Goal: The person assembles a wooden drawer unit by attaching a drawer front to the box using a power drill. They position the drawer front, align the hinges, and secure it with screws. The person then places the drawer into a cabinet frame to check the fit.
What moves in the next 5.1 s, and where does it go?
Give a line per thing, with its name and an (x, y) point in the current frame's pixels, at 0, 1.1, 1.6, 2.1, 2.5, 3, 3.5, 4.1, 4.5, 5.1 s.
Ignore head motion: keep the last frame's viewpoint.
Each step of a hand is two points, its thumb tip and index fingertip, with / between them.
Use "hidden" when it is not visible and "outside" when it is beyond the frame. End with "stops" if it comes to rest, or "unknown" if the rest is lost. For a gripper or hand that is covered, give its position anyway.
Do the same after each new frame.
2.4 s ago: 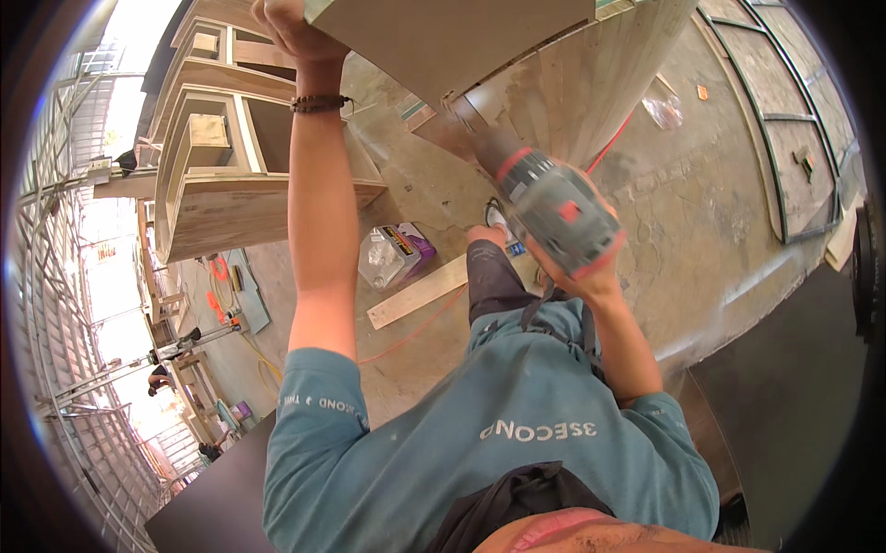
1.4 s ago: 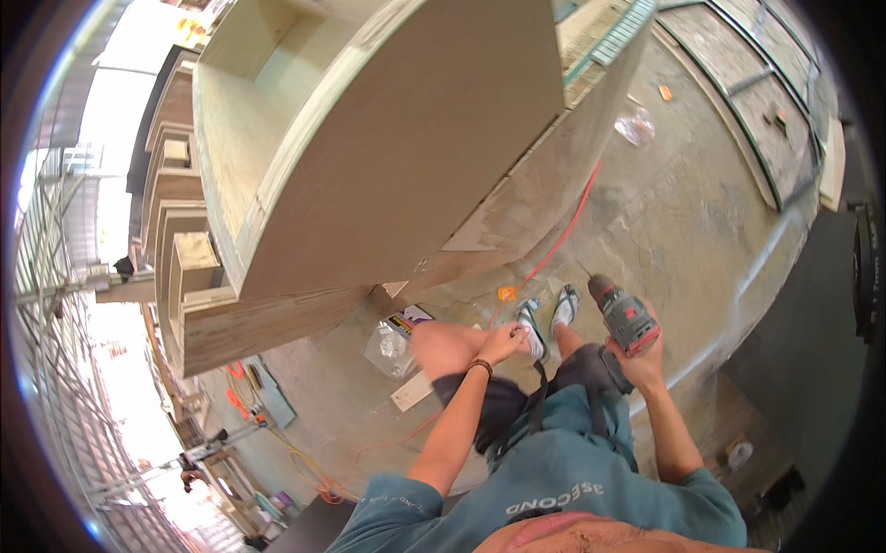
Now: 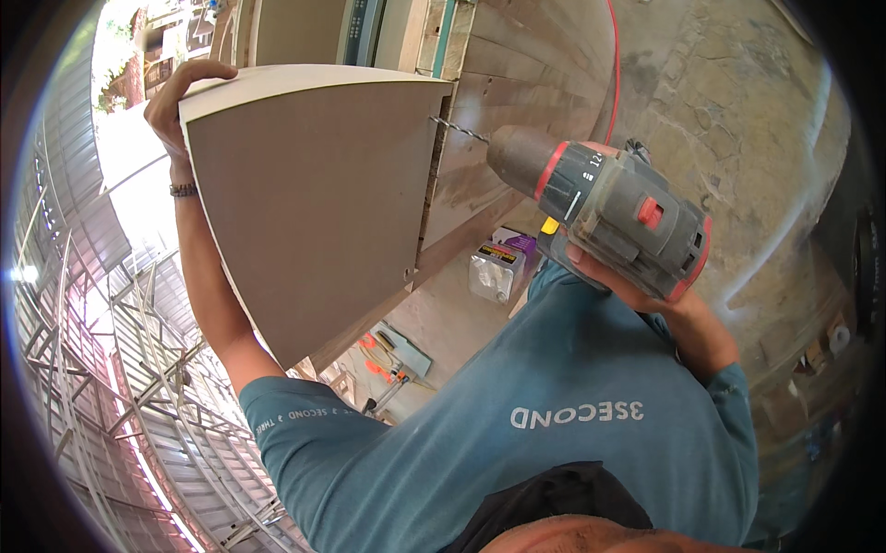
grey and red cordless drill: (616, 214) (617, 223) (621, 211) (622, 212) (624, 212) (613, 240) (623, 230) (592, 196) (633, 211) (632, 184)
left hand: (233, 83)/(224, 70) (235, 79)/(221, 84) (230, 74)/(217, 83) (229, 75)/(216, 81) (229, 76)/(215, 81) (230, 80)/(211, 81) (228, 77)/(208, 86) (230, 85)/(211, 88) (224, 91)/(207, 89) (236, 75)/(213, 82)
right hand: (577, 257)/(574, 221) (574, 246)/(573, 154) (574, 243)/(572, 145) (577, 237)/(573, 144) (580, 231)/(574, 140) (575, 235)/(566, 147) (580, 225)/(569, 145) (563, 218)/(550, 129) (600, 232)/(589, 146) (602, 231)/(586, 130)

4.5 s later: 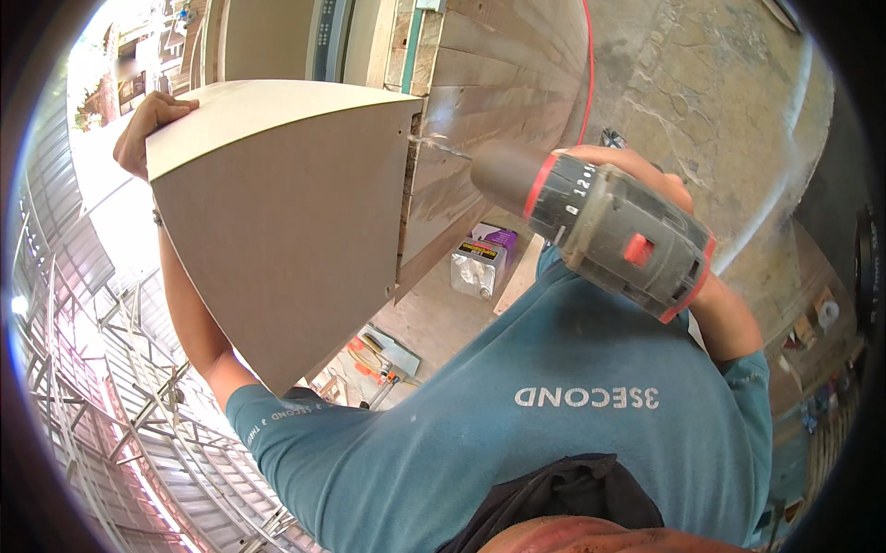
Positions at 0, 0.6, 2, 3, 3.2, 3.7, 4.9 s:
grey and red cordless drill: (609, 228) (609, 201) (611, 198) (579, 162) (577, 164) (577, 152) (576, 108)
curved plywood drawer box: (280, 218) (282, 212) (284, 209) (285, 211) (285, 211) (298, 222) (304, 215)
left hand: (195, 118)/(178, 115) (205, 103)/(183, 109) (203, 106)/(183, 106) (195, 110)/(184, 111) (201, 101)/(181, 102) (214, 120)/(196, 118) (213, 103)/(190, 113)
right hand: (576, 248)/(565, 165) (579, 247)/(562, 148) (584, 226)/(561, 138) (570, 218)/(545, 126) (575, 226)/(562, 133) (579, 215)/(566, 128) (579, 174)/(558, 142)

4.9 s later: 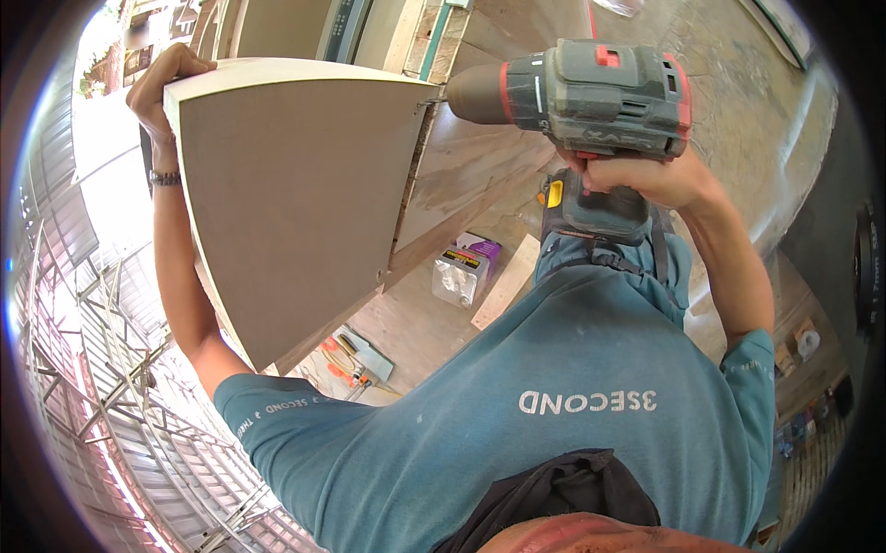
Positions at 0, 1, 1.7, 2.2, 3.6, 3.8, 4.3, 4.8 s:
grey and red cordless drill: (592, 111) (602, 133) (618, 140) (608, 134) (578, 229) (543, 251) (488, 256) (484, 236)
curved plywood drawer box: (296, 196) (299, 199) (303, 196) (307, 191) (309, 182) (293, 166) (294, 128) (296, 123)
left hand: (220, 66)/(194, 75) (218, 66)/(197, 71) (206, 55)/(194, 70) (206, 52)/(194, 65) (203, 46)/(188, 61) (201, 44)/(191, 29) (210, 27)/(203, 1) (210, 26)/(203, 4)
right hand: (590, 176)/(572, 143) (581, 191)/(582, 132) (596, 207)/(597, 156) (582, 202)/(587, 152) (547, 249)/(562, 173) (508, 260)/(540, 184) (458, 274)/(509, 200) (473, 252)/(501, 191)

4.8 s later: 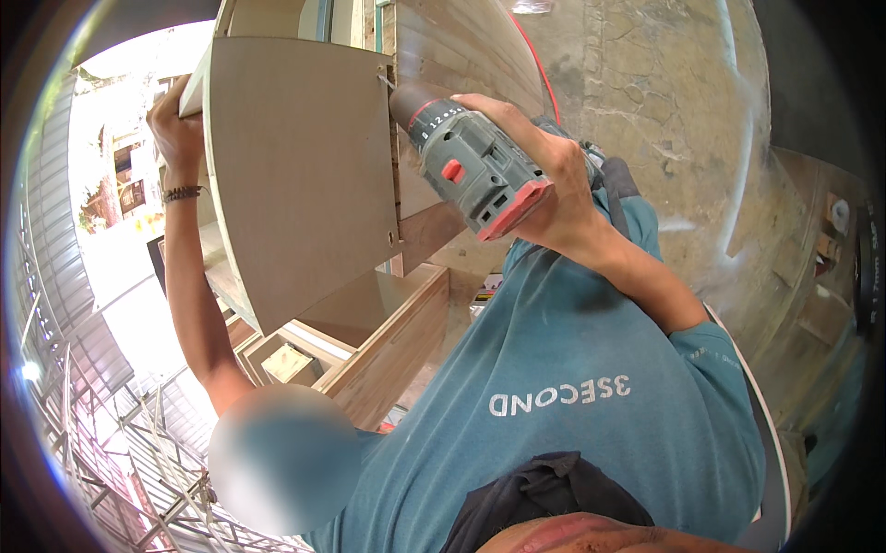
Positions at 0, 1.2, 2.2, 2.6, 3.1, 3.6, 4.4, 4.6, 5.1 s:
grey and red cordless drill: (471, 163) (480, 149) (494, 138) (499, 122) (502, 111) (534, 86) (517, 29) (518, 30) (525, 85)
curved plywood drawer box: (291, 169) (290, 174) (289, 191) (289, 190) (289, 192) (300, 199) (309, 195) (308, 196) (309, 177)
left hand: (202, 93)/(193, 74) (193, 95)/(186, 77) (201, 99)/(187, 84) (199, 97)/(186, 82) (203, 98)/(191, 86) (197, 103)/(190, 111) (224, 97)/(197, 116) (226, 95)/(193, 116) (245, 88)/(198, 96)
right hand: (470, 192)/(464, 108) (480, 181)/(468, 96) (482, 181)/(474, 85) (494, 165)/(479, 80) (498, 161)/(479, 79) (535, 148)/(520, 80) (544, 72)/(514, 52) (546, 76)/(516, 51) (527, 130)/(490, 57)

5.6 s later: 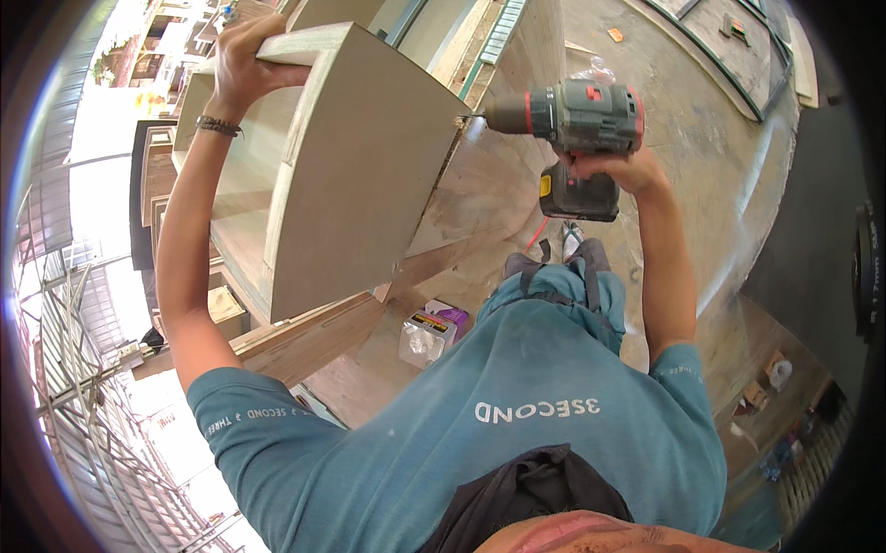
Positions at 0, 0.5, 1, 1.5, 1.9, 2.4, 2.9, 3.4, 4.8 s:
grey and red cordless drill: (581, 127) (553, 192) (569, 168) (577, 146) (568, 183) (581, 187) (570, 204) (568, 206) (648, 234)
curved plywood drawer box: (339, 169) (324, 185) (322, 189) (320, 184) (317, 190) (300, 217) (311, 220) stops
left hand: (321, 71)/(273, 40) (290, 46)/(258, 51) (285, 51)/(259, 57) (288, 41)/(257, 57) (283, 48)/(251, 57) (264, 49)/(237, 63) (266, 62)/(237, 67) (266, 63)/(236, 71) (283, 84)/(252, 61)
right hand: (576, 173)/(563, 141) (539, 217)/(533, 146) (557, 207)/(550, 144) (561, 199)/(559, 129) (541, 228)/(544, 180) (558, 236)/(562, 170) (550, 260)/(546, 175) (540, 252)/(543, 200) (634, 269)/(638, 235)

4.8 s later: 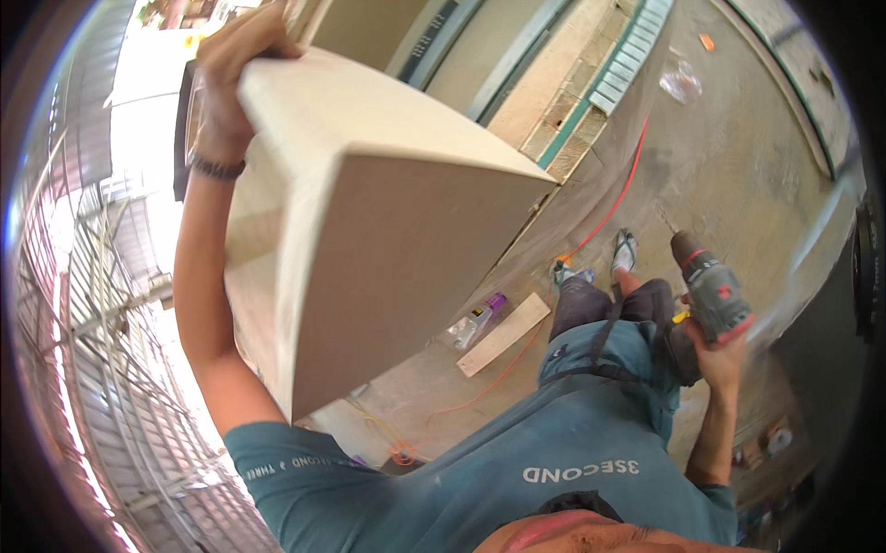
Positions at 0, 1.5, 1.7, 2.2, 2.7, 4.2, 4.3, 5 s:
grey and red cordless drill: (712, 297) (270, 377) (223, 344) (210, 290) (234, 278) hidden hidden (177, 224)
curved plywood drawer box: (371, 221) (362, 56) (362, 56) (362, 56) (362, 56) (381, 82) (383, 81) (300, 85)
left hand: (351, 81)/(306, 38) (299, 364)/(274, 357) (234, 340)/(213, 346) (214, 294)/(198, 293) (237, 286)/(225, 279) (236, 53)/(267, 38) (239, 53)/(268, 36) (163, 111)/(194, 55)
right hand: (688, 328)/(702, 296) (347, 335)/(330, 312) (347, 283)/(334, 262) (332, 223)/(323, 208) (309, 201)/(305, 188) (636, 335)/(674, 206) (662, 334)/(682, 202) outside

